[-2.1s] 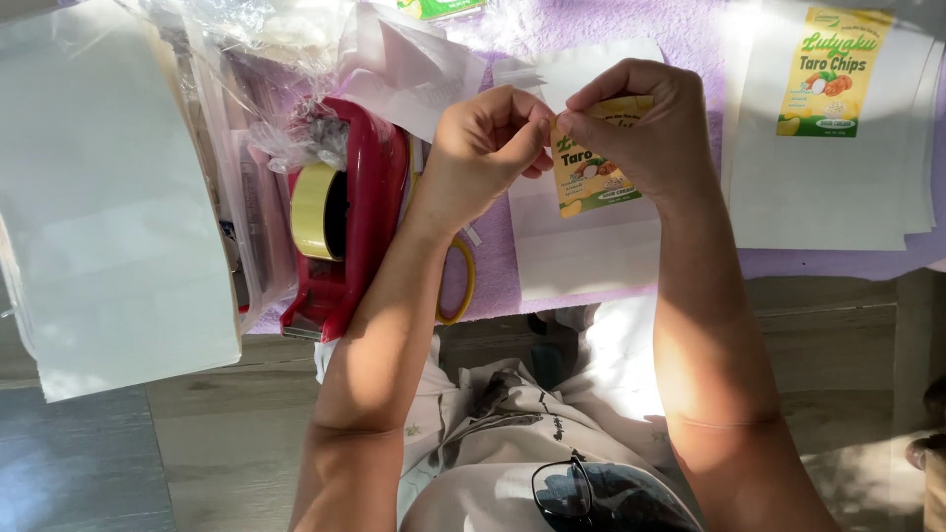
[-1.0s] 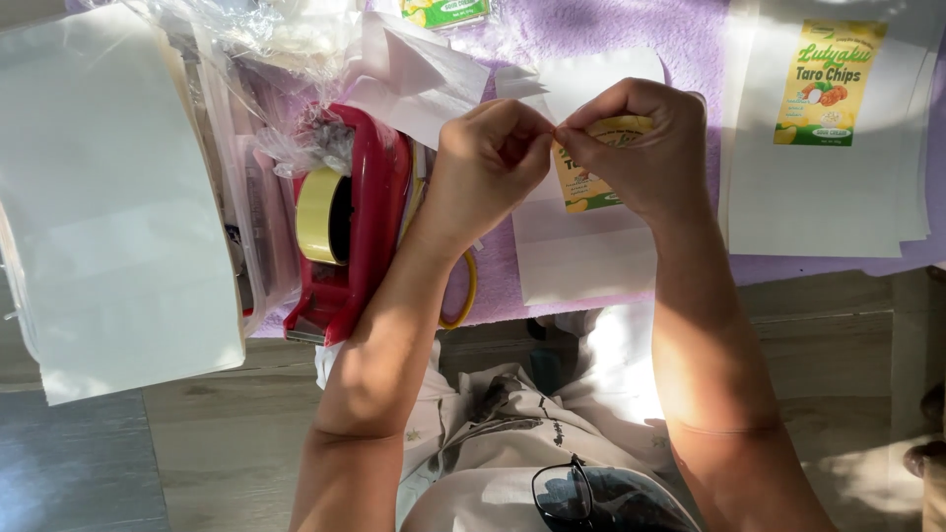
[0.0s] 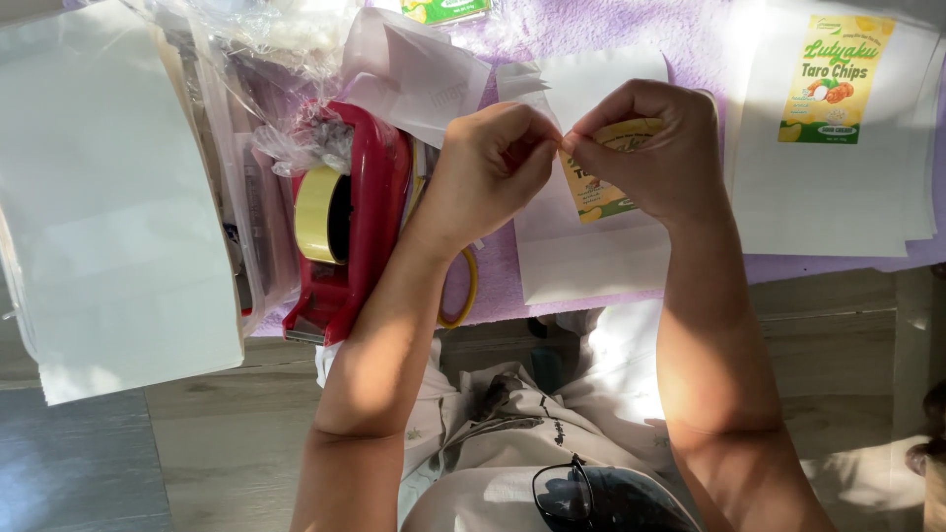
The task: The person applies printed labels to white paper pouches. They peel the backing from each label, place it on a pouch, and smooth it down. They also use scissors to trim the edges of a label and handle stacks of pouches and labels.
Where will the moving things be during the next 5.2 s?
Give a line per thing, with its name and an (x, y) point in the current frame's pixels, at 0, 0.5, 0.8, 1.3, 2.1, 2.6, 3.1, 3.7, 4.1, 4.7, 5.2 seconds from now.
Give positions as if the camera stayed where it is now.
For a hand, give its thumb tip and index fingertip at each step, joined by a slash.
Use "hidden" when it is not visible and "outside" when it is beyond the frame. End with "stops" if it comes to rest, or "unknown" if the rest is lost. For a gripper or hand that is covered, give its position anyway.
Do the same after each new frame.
yellow Taro Chips front label: (606, 171) (609, 174) (609, 178) (610, 180) (524, 81) (533, 73) (548, 72) (560, 78) (590, 118) (592, 122) (591, 133)
white label backing paper: hidden hidden hidden hidden (521, 77) (524, 59) (520, 58) hidden hidden hidden hidden
left hand: (549, 143)/(557, 157) (550, 143)/(552, 161) (549, 148)/(549, 162) (556, 145)/(549, 166) (560, 145)/(554, 147) (545, 135)/(532, 134) (507, 88)/(491, 90) (514, 106)/(531, 71) (569, 128)/(567, 121) (554, 136)/(548, 140) (558, 165)/(574, 139)
right hand: (564, 139)/(582, 140) (558, 146)/(582, 140) (561, 147)/(581, 144) (565, 152)/(584, 144) (545, 151)/(555, 95) (563, 117)/(558, 96) (578, 114)/(562, 95) (623, 117)/(626, 51) (605, 108)/(618, 117) (602, 128)/(635, 123) (609, 159)/(638, 116)

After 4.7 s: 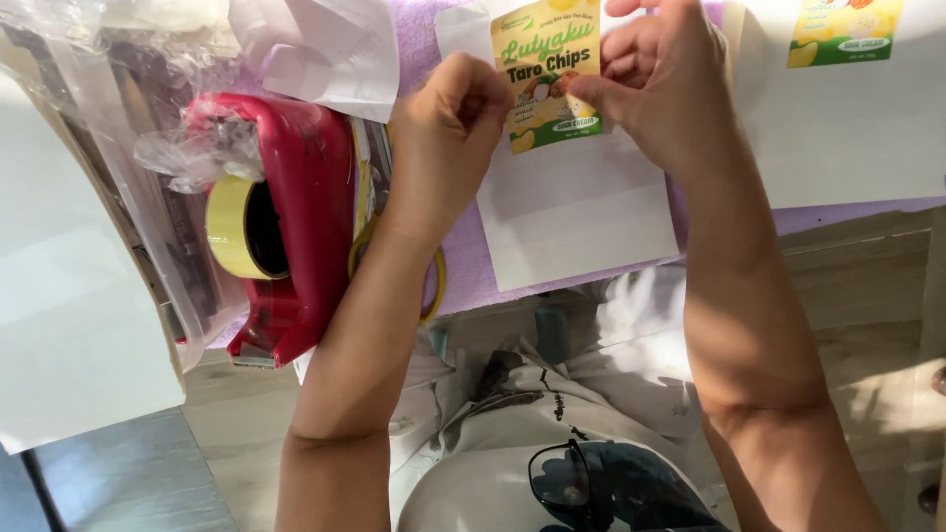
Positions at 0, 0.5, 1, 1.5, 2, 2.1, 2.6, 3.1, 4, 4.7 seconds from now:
left hand: (504, 98)/(495, 106) (517, 130)/(529, 98) (518, 135)/(524, 102) (518, 136)/(525, 101) (520, 135)/(524, 100) (521, 135)/(524, 100) (520, 136)/(526, 101) (519, 138)/(525, 102) (522, 140)/(535, 101) (511, 132)/(545, 91)
right hand: (565, 77)/(604, 67) (578, 114)/(607, 58) (586, 111)/(603, 63) (587, 112)/(602, 65) (588, 113)/(600, 61) (587, 114)/(600, 61) (586, 116)/(601, 62) (589, 114)/(603, 70) (586, 110)/(569, 94) (574, 94)/(537, 47)

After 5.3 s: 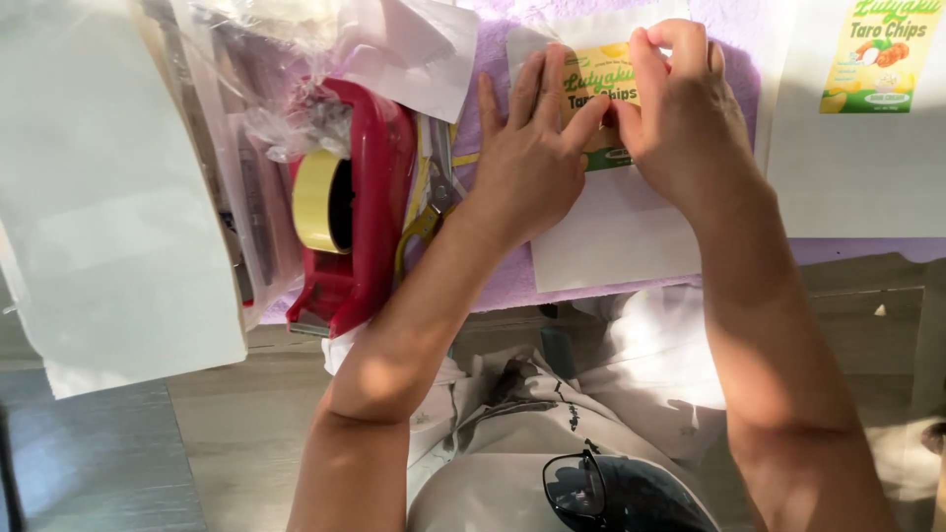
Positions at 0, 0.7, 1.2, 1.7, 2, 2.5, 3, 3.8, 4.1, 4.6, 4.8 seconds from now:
yellow Taro Chips front label: (602, 105) (598, 84) (609, 88) (597, 119) (592, 121) (616, 111) (843, 32) (892, 40) (900, 89) hidden hidden
white paper pouch: (609, 157) (609, 157) (609, 157) (609, 157) (609, 157) (616, 151) (816, 81) (856, 89) (865, 135) hidden hidden
white label backing paper: hidden (627, 121) (629, 113) (538, 102) (403, 42) hidden hidden hidden hidden hidden hidden
stack of labeled white pouches: (863, 109) (863, 109) (863, 109) (863, 109) (863, 109) (863, 109) (863, 109) (851, 113) (865, 155) (773, 139) (817, 171)
left hand: (565, 150)/(597, 106) (569, 141)/(610, 115) (568, 112)/(566, 133) (507, 138)/(528, 147) (401, 101)/(402, 131) (596, 290)/(595, 213) (613, 291)/(630, 242) (786, 129)/(760, 131) (780, 109)/(740, 56) (659, 222)/(643, 156) (666, 241)/(675, 211)
right hand: (621, 99)/(638, 48) (595, 68)/(567, 67) (591, 60)/(570, 68) (565, 83)/(575, 72) (544, 173)/(549, 77) (649, 148)/(694, 70) (908, 113)/outside (928, 107)/outside outside (816, 157)/(919, 70) (739, 156)/(795, 86)

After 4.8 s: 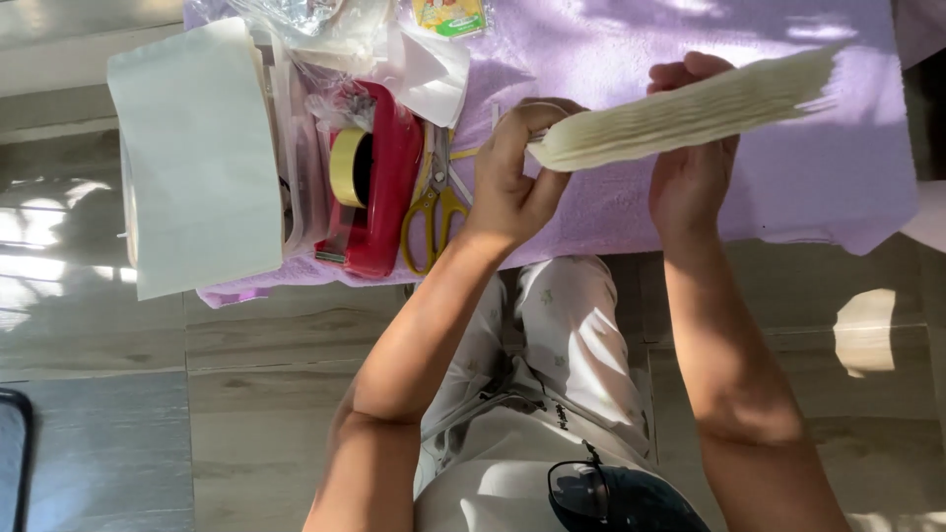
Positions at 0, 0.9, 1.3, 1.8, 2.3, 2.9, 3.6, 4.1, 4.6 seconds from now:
stack of labeled white pouches: (683, 112) (685, 80) (612, 119) (566, 140) (565, 136) (564, 148) stops
clear plastic bag of labels: (449, 13) (449, 13) (449, 13) (449, 13) (449, 13) (449, 13) (449, 13) outside (474, 23)
left hand: (566, 141)/(568, 119) (639, 204)/(665, 147) (562, 141)/(553, 82) (533, 170)/(488, 125) (533, 185)/(493, 133) (259, 271)/(217, 206) (244, 271)/(218, 218) (332, 306)/(318, 275) (401, 231)/(379, 186)
right hand: (647, 123)/(671, 67) (685, 132)/(658, 160) (683, 95)/(667, 77) (632, 119)/(639, 69) (523, 152)/(534, 105) (536, 138)/(545, 96) (471, 48)/(471, 3) (447, 22)/outside unknown

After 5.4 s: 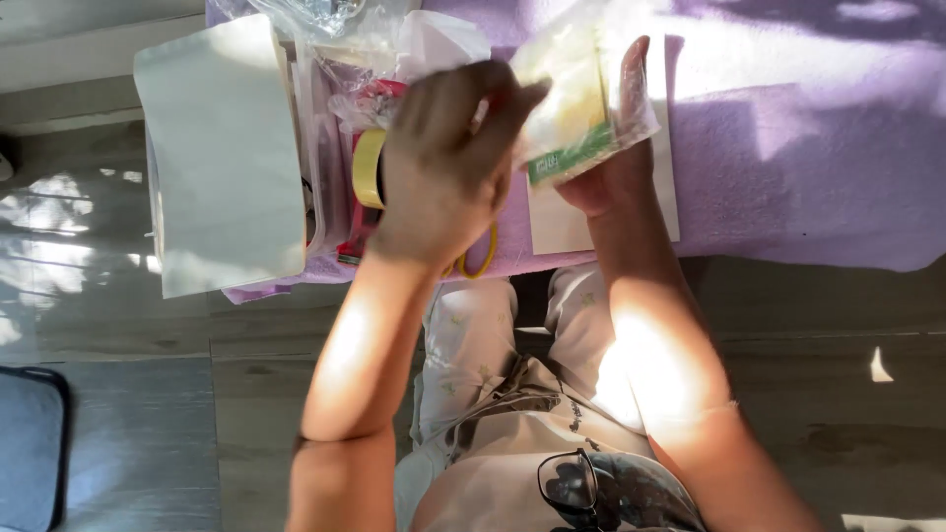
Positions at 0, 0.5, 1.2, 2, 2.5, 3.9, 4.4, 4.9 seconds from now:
clear plastic bag of labels: (573, 100) (618, 96) (630, 93) (672, 127) (646, 138) (596, 154) (607, 154) (634, 144)
left hand: (495, 100)/(532, 79) (348, 65)/(335, 28) (361, 166)/(368, 154) (446, 312)/(460, 257) (544, 280)/(525, 208) (526, 226)/(526, 235) (531, 224)/(528, 223) (537, 229)/(530, 201)
right hand: (644, 51)/(536, 42) (645, 120)/(618, 73) (668, 96)/(686, 72) (845, 91)/(715, 26) (803, 58)/(688, 32) (658, 123)/(623, 112) (665, 124)/(610, 92) (663, 134)/(661, 134)

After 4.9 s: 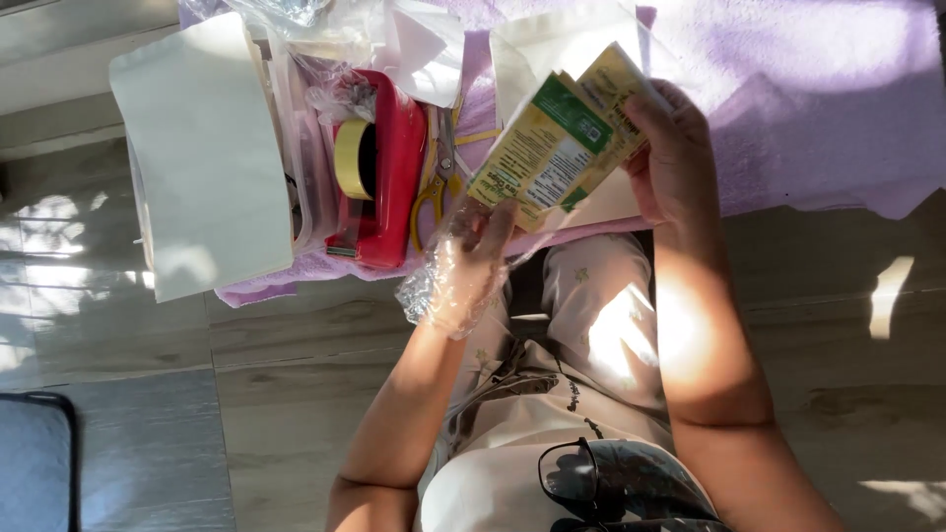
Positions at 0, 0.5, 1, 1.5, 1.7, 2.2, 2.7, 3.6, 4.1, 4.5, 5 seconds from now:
clear plastic bag of labels: (603, 115) (854, 49) (852, 64) stops
bunch of yellow-green nutrition labels: (538, 152) (493, 169) (544, 127) (588, 105) (590, 112) (682, 121) (694, 125) (627, 150) (665, 138) (628, 143) (650, 135)
yellow-green nutrition label: hidden (489, 169) (539, 127) (581, 103) (577, 107) (542, 118) (550, 156) (542, 116) stops
yellow-green nutrition label: hidden hidden hidden hidden hidden (682, 121) (694, 125) (600, 138) (548, 126) stops
yellow-green nutrition label: hidden hidden hidden hidden hidden hidden hidden (653, 136) (664, 135) (625, 140) (550, 105)
left hand: (514, 207)/(506, 181) (472, 212)/(471, 181) (514, 184)/(513, 154) (540, 126)/(528, 108) (546, 123)/(538, 128) (523, 137)/(502, 115) (560, 128)/(565, 126) (575, 133)/(559, 147) (532, 132)/(515, 105) (589, 149)/(573, 155) (529, 121)/(526, 110)
right hand: (630, 103)/(629, 104) (891, 55)/(918, 40) (673, 102)/(690, 87) (594, 105)/(584, 97) (607, 119)/(594, 103) (695, 131)/(686, 112) (711, 135)/(702, 115) (633, 163)/(616, 133) (679, 149)/(666, 122) (640, 143)/(628, 127) (667, 153)/(653, 131)

